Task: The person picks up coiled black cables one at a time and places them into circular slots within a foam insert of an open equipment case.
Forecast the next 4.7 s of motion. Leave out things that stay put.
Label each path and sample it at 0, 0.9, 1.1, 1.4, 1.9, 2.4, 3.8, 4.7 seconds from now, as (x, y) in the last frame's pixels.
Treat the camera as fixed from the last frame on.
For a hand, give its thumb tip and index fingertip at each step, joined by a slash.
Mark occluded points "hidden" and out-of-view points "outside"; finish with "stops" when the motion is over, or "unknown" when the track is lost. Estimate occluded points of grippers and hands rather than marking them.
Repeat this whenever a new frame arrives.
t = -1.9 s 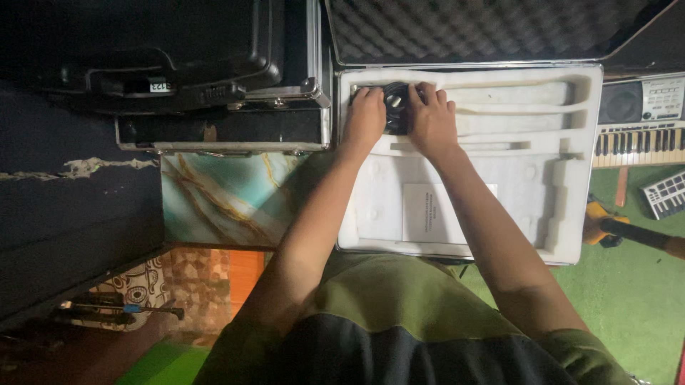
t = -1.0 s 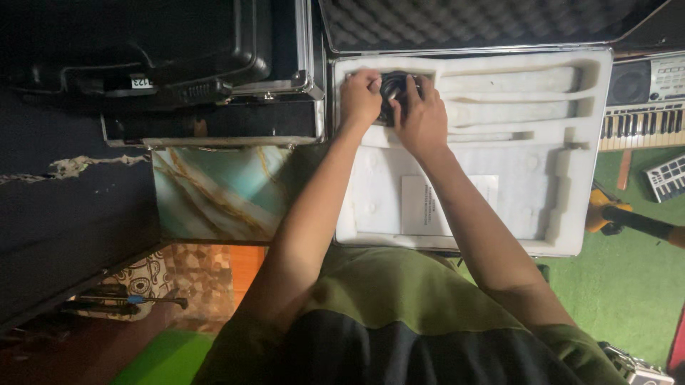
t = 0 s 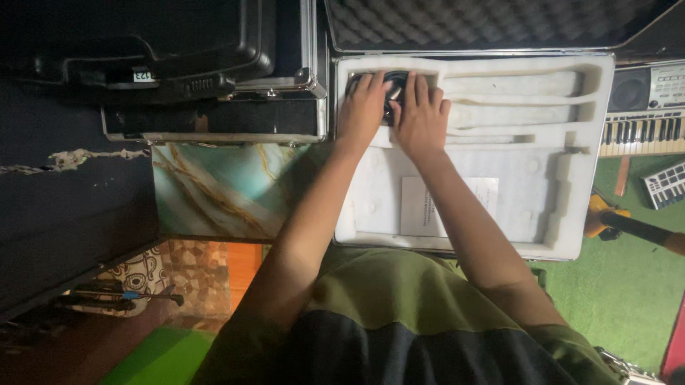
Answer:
coiled black cable: (390, 96) (385, 101) (387, 98) (384, 101) (385, 109) (376, 111) (380, 104) (380, 101)
left hand: (387, 88)/(382, 74) (380, 108)/(375, 75) (380, 102)/(365, 67) (373, 116)/(355, 77) (346, 140)/(338, 103) (358, 132)/(358, 107) (368, 110)/(374, 93) (365, 114)/(371, 101)
right hand: (394, 106)/(414, 75) (394, 110)/(409, 74) (392, 118)/(418, 73) (397, 120)/(421, 76) (362, 138)/(348, 121) (377, 125)/(378, 98) (397, 111)/(411, 80) (398, 112)/(414, 78)

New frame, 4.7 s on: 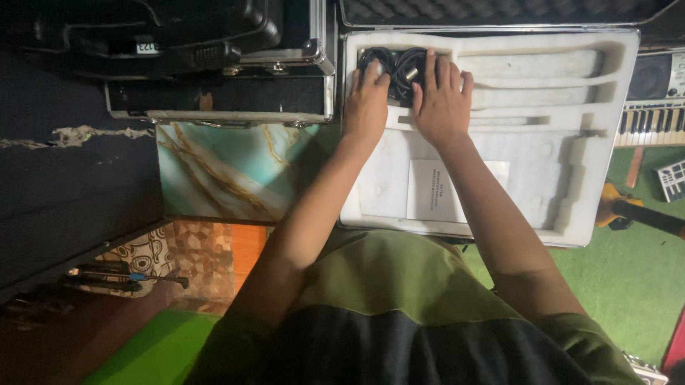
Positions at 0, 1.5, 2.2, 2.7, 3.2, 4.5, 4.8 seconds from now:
left hand: (380, 88)/(386, 76) (387, 75)/(392, 63) (368, 79)/(372, 51) (357, 79)/(347, 63) (362, 92)/(352, 67) (377, 93)/(374, 57) (387, 94)/(374, 56)
right hand: (414, 87)/(433, 50) (416, 91)/(434, 54) (415, 91)/(433, 54) (416, 88)/(435, 50) (413, 102)/(450, 54) (396, 105)/(411, 69) (391, 108)/(414, 67)

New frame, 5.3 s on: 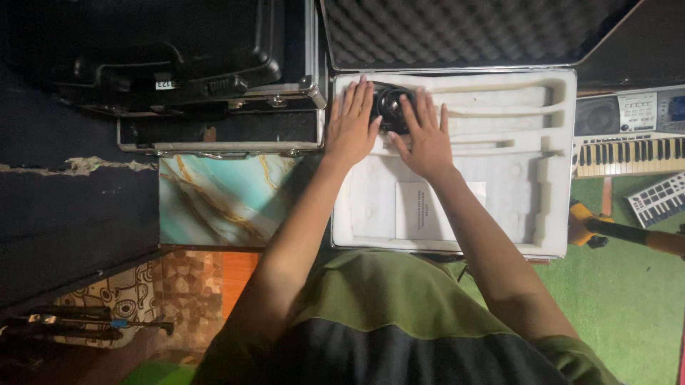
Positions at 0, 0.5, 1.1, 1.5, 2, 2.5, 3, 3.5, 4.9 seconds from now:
coiled black cable: (386, 107) (384, 108) (381, 106) (380, 107) (381, 109) (375, 140) stops
left hand: (379, 118)/(368, 81) (380, 117)/(369, 90) (378, 121)/(369, 88) (377, 122)/(362, 85) (374, 122)/(369, 91) (347, 161)/(332, 110) (298, 281)/(286, 195) (276, 304)/(268, 209) outside/(412, 373)
right hand: (391, 136)/(405, 95) (391, 134)/(396, 111) (379, 128)/(383, 97) (384, 124)/(414, 79) (394, 122)/(403, 92) (438, 145)/(451, 100) (482, 245)/(504, 187) (495, 290)/(532, 235) outside

